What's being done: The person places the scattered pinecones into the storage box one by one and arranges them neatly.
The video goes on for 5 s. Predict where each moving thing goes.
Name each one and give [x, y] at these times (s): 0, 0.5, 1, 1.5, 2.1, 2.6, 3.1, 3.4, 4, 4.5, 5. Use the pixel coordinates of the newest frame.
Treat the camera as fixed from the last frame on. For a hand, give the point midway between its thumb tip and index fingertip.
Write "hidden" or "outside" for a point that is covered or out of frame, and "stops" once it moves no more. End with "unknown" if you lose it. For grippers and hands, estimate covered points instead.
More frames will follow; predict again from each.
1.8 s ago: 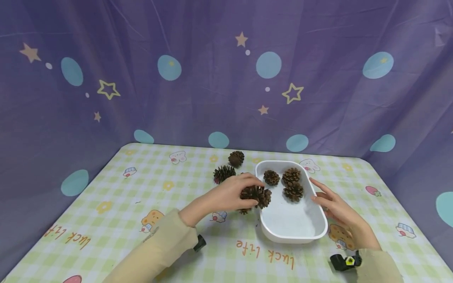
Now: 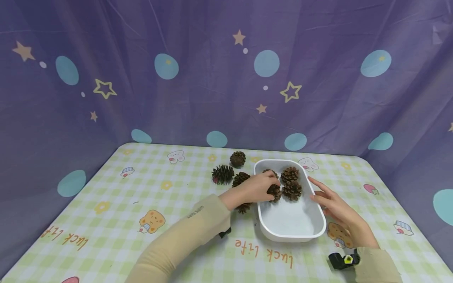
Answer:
light brown pinecone: [243, 208] [243, 208] [243, 208] [243, 208] [243, 208] [243, 208] [244, 203] [245, 203] [247, 203] [247, 201] [245, 195]
left hand: [273, 191] [273, 188] [272, 188] [265, 185] [251, 183] [244, 194] [243, 201] [245, 204] [247, 203] [247, 200] [244, 194]

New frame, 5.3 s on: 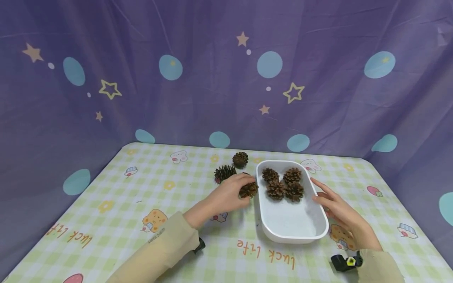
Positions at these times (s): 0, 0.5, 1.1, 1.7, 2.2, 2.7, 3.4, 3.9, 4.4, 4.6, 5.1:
light brown pinecone: [248, 190] [256, 186] [278, 192] [292, 203] [297, 207] [300, 207] stops
left hand: [248, 188] [258, 183] [279, 191] [291, 204] [297, 209] [300, 208] [305, 204] [299, 201] [282, 189] [275, 186] [252, 179]

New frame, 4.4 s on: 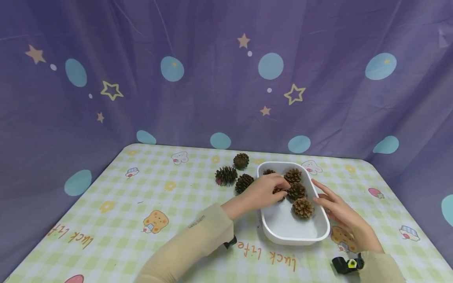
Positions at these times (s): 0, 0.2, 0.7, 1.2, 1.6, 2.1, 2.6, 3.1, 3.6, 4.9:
dark brown pinecone: [244, 183] [244, 183] [244, 183] [245, 183] [246, 183] [247, 183] [246, 182] [245, 182] [247, 181] [277, 193]
left hand: [283, 190] [276, 187] [253, 180] [243, 180] [242, 180] [243, 181] [242, 181] [243, 181] [245, 179] [277, 191]

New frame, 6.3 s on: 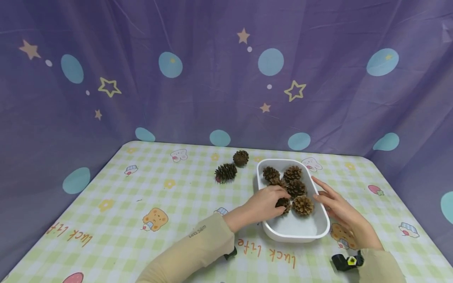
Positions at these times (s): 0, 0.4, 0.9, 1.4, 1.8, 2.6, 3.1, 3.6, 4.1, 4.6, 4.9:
large dark pinecone: [226, 172] [226, 172] [226, 172] [226, 172] [226, 172] [226, 172] [227, 172] [228, 171] [236, 169] [245, 172] [253, 179]
left hand: [282, 202] [281, 201] [261, 188] [237, 172] [225, 167] [218, 170] [218, 172] [220, 169] [227, 166] [236, 168] [245, 174]

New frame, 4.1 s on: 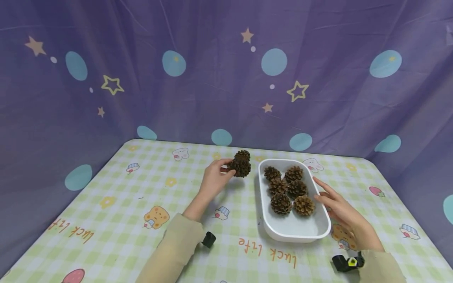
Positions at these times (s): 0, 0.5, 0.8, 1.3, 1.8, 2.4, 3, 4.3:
large dark pinecone: [239, 167] [249, 171] [257, 177] [271, 187] [283, 197] [300, 210] [308, 224] [306, 224]
left hand: [229, 165] [238, 167] [247, 173] [261, 185] [273, 195] [291, 209] [305, 222] [301, 220]

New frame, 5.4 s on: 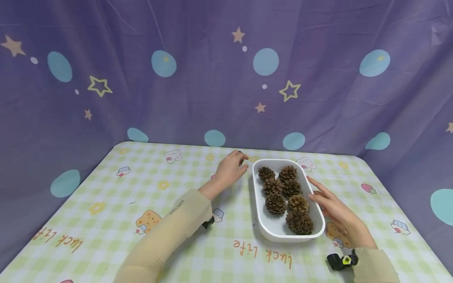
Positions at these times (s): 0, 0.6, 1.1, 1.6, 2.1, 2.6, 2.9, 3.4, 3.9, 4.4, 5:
small round pinecone: [241, 158] [239, 155] [240, 156] [239, 155] [237, 156] [237, 159] [240, 162] [255, 173] [275, 207] [277, 220] [279, 222]
left hand: [243, 162] [239, 153] [238, 155] [236, 154] [236, 155] [236, 159] [239, 162] [257, 174] [278, 208] [281, 222] [281, 223]

